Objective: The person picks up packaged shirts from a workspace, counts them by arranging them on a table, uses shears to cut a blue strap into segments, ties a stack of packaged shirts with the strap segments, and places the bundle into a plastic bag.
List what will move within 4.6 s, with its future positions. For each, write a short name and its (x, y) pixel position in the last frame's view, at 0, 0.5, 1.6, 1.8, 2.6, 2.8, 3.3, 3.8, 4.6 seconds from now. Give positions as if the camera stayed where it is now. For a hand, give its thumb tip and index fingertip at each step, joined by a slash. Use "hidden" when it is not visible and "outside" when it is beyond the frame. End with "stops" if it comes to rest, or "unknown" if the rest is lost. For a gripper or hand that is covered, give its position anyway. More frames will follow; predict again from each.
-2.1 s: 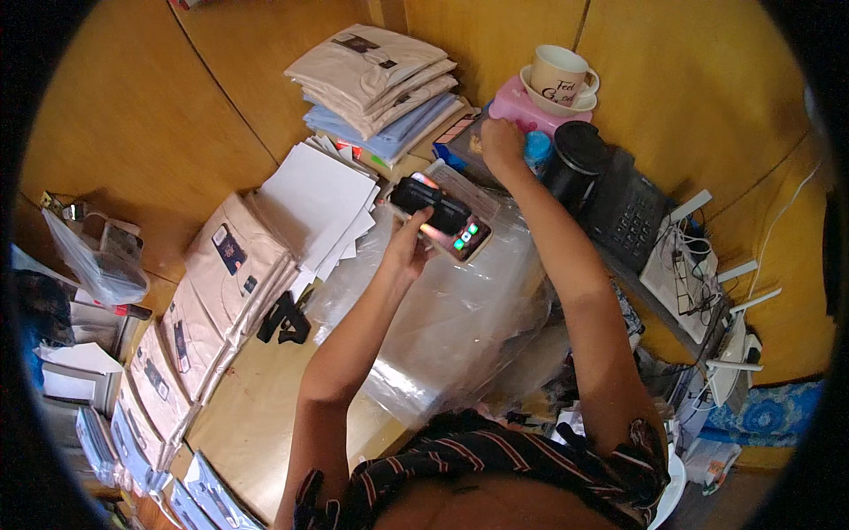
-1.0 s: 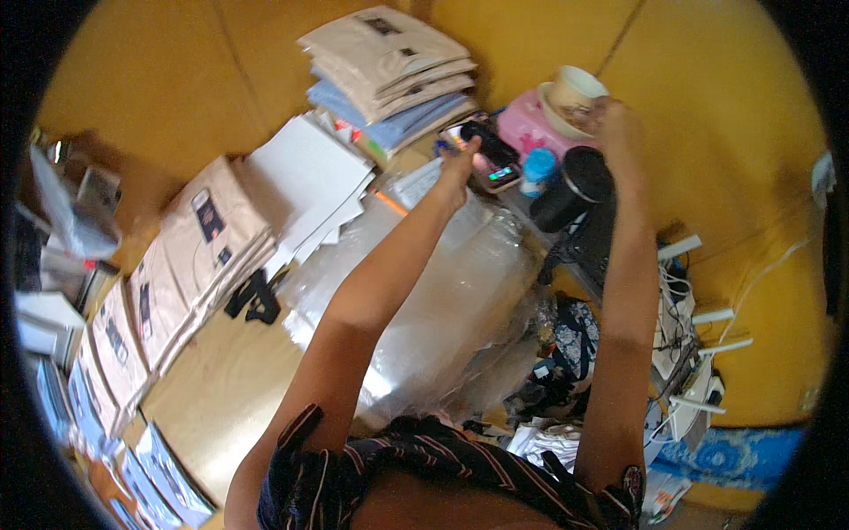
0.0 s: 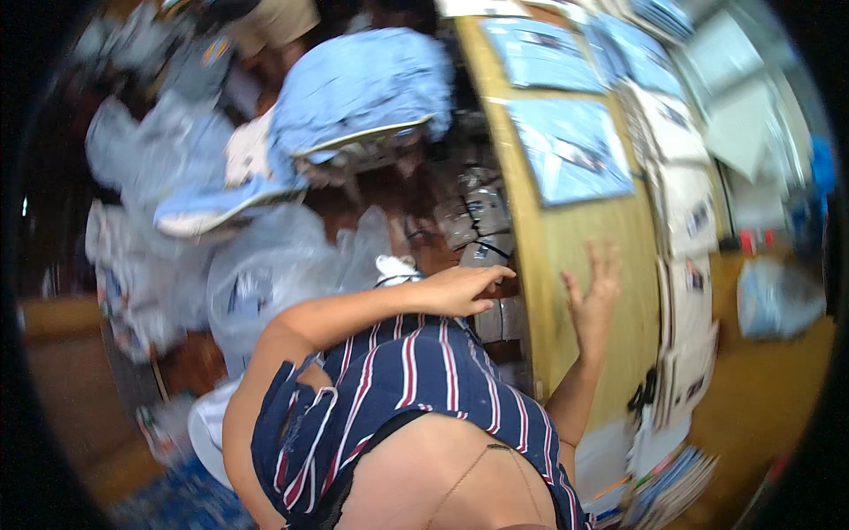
large translucent plastic bag: (279, 278) (279, 278) (272, 291) (274, 295) (267, 301) (263, 279) (181, 288) (181, 288) hidden
packaged light blue shirt: hidden (224, 300) hidden hidden hidden (246, 301) (263, 240) (773, 302) (628, 282)
left hand: (486, 304)/(510, 274) (335, 265)/(331, 239) (276, 293)/(271, 290) (279, 291)/(274, 288) (280, 281)/(278, 275) (265, 288)/(263, 288) (232, 295)/(235, 288) (669, 262)/(679, 227) (532, 301)/(568, 283)
right hand: (570, 271)/(594, 240) (555, 160)/(566, 137) (465, 317)/(462, 308) (416, 304)/(410, 293) (396, 304)/(393, 293) (364, 288)/(355, 275) (333, 285)/(303, 204) (650, 378)/(715, 344) (622, 326)/(633, 331)

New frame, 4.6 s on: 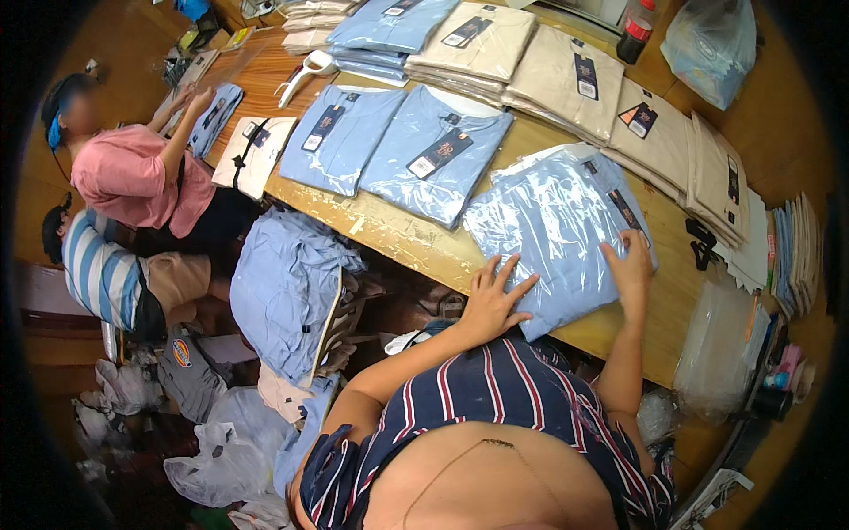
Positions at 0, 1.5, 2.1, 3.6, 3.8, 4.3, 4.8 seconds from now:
packaged light blue shirt: (570, 238) (612, 252) (446, 138) (444, 168) (444, 168) hidden hidden
packaged light blue shirt: hidden (514, 198) (514, 198) (564, 253) (567, 255) (507, 140) (439, 171)
left hand: (530, 314)/(537, 278) (420, 225)/(414, 196) (373, 245)/(348, 230) (532, 283)/(511, 232) (532, 281)/(514, 232) (427, 169)/(404, 101) (385, 186)/(387, 163)
right hand: (610, 245)/(623, 236) (663, 301)/(673, 272) (499, 164)/(497, 152) (596, 301)/(611, 296) (605, 304)/(610, 292) (535, 254)/(577, 198) (497, 288)/(507, 254)

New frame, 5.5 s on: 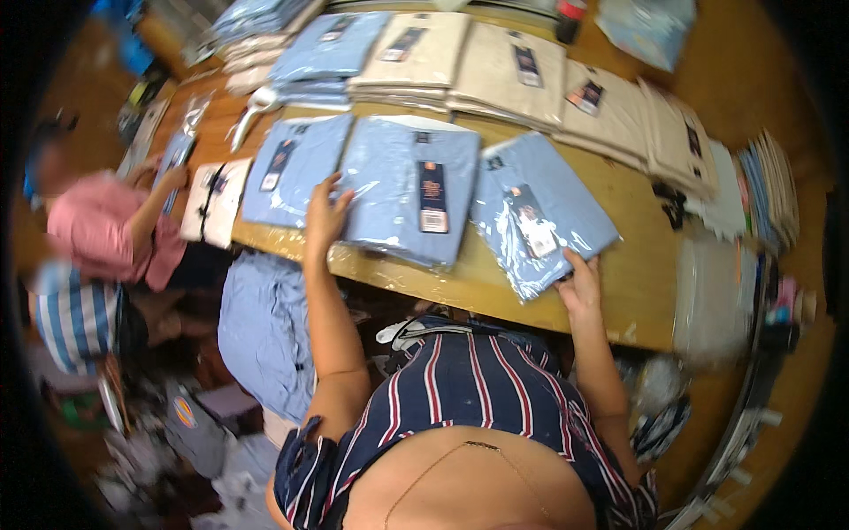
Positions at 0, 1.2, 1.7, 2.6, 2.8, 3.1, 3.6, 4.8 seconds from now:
packaged light blue shirt: (409, 188) (359, 170) hidden hidden hidden hidden hidden hidden
packaged light blue shirt: (541, 212) (608, 182) (388, 178) (413, 161) (403, 150) (418, 189) (404, 174) (388, 160)
left hand: (351, 195)/(337, 176) (406, 243)/(385, 222) (288, 195)/(292, 190) (369, 174)/(348, 154) (361, 192)/(328, 157) (374, 205)/(352, 181) (369, 162)/(346, 164) (309, 59)/(297, 76)
right hand: (566, 250)/(579, 234) (657, 188)/(670, 139) (426, 101)/(420, 77) (454, 193)/(456, 151) (469, 196)/(477, 143) (465, 213)/(471, 169) (441, 176)/(448, 169) (351, 52)/(358, 71)

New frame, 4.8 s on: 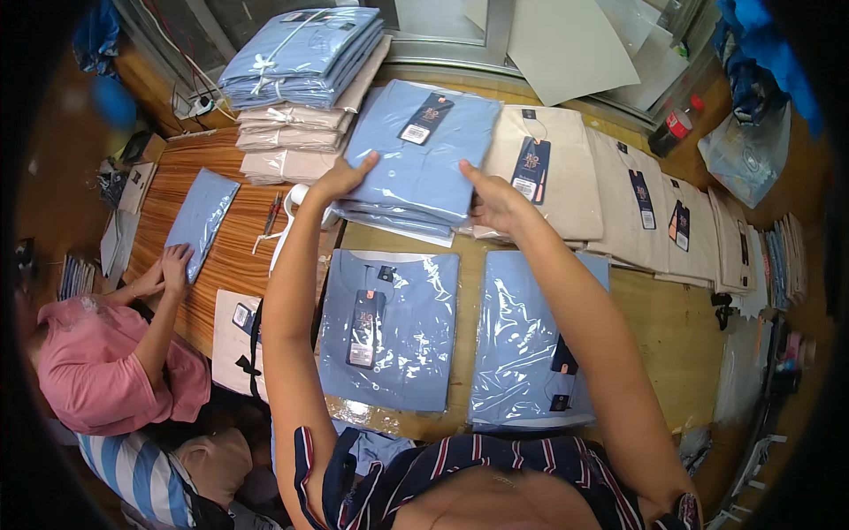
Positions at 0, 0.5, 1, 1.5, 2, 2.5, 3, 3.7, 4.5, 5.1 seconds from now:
stack of packaged light blue shirts: (418, 152) (408, 165) (397, 169) (388, 146) (684, 276) (655, 372) (659, 366) (697, 357) (672, 395) (656, 380)
left hand: (378, 154)/(348, 166) (355, 159)/(346, 179) (347, 161)/(337, 185) (307, 128)/(319, 140) (543, 334)/(519, 284) (620, 388)/(598, 373) (662, 346)/(642, 340) (680, 408)/(679, 371) (680, 350)/(650, 319) (684, 307)/(672, 297)
right hand: (455, 163)/(451, 182) (444, 171)/(440, 196) (420, 186)/(449, 212) (422, 128)/(443, 141) (719, 390)/(733, 318) (691, 410)/(678, 386) (698, 363)/(685, 335) (700, 394)/(715, 355) (725, 348)/(722, 325) (682, 303)/(678, 295)

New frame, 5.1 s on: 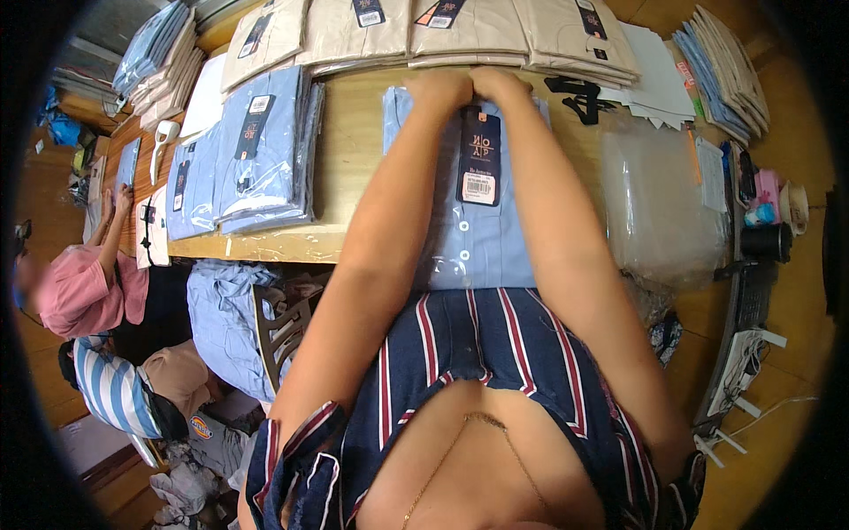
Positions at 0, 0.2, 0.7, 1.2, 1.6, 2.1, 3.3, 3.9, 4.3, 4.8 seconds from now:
black fabric strap: (578, 97) (578, 97) (578, 97) (578, 97) (578, 97) (578, 97) (595, 145) (619, 110) stops
small black shears: (600, 105) (600, 105) (600, 105) (600, 105) (600, 105) (600, 105) (696, 250) (630, 352) (629, 305) (673, 341)
roll of clear bubble wrap: (626, 308) (626, 308) (626, 308) (626, 308) (626, 308) (626, 308) (626, 308) (626, 308) (624, 309) (679, 309)
left hand: (462, 84)/(454, 82) (456, 86)/(445, 102) (456, 101)/(447, 121) (452, 106)/(446, 115) (442, 109)/(433, 120) (438, 97)/(427, 111) (659, 201)/(664, 201) (638, 317)/(636, 308) (581, 306)/(585, 291) (556, 333)/(563, 329)
right hand: (467, 84)/(478, 83) (464, 89)/(477, 94) (472, 102)/(487, 129) (468, 100)/(485, 120) (458, 104)/(474, 121) (518, 70)/(518, 81) (678, 244)/(688, 233) (627, 342)/(631, 333) (625, 305)/(630, 307) (669, 337)/(681, 339)

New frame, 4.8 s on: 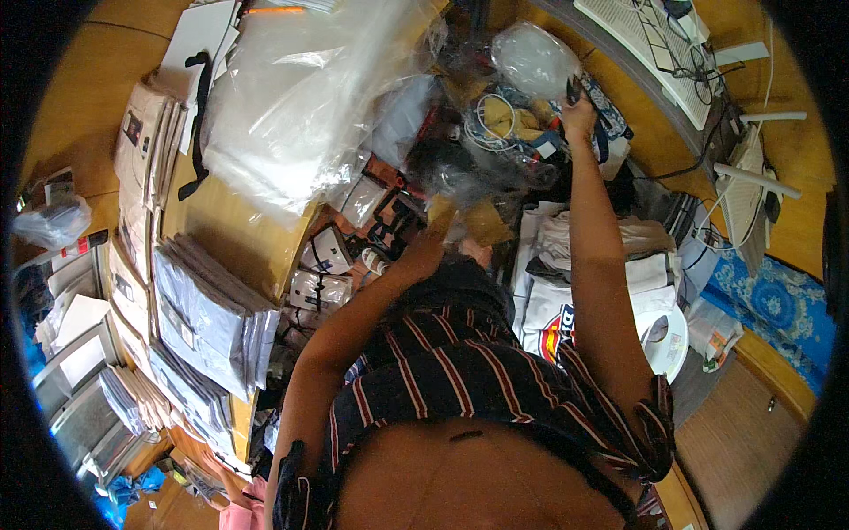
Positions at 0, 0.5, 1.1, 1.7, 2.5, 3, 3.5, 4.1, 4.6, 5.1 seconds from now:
small black shears: (573, 91) (532, 155) (614, 139) hidden (371, 116) (357, 51) (320, 118) (278, 241) (297, 217) (356, 155)
roll of clear bubble wrap: (535, 61) (505, 59) stops
blue fabric strap: hidden (552, 146) (542, 157) (749, 243) (263, 198) (296, 150) (229, 182) (247, 212) (242, 245) (189, 224)
left hand: (439, 247)/(444, 234) (412, 264)/(427, 236) (444, 194)/(455, 164) (473, 170)/(475, 176) unknown
right hand: (560, 96)/(576, 80) (526, 162)/(526, 157) (570, 144)/(568, 136) unknown

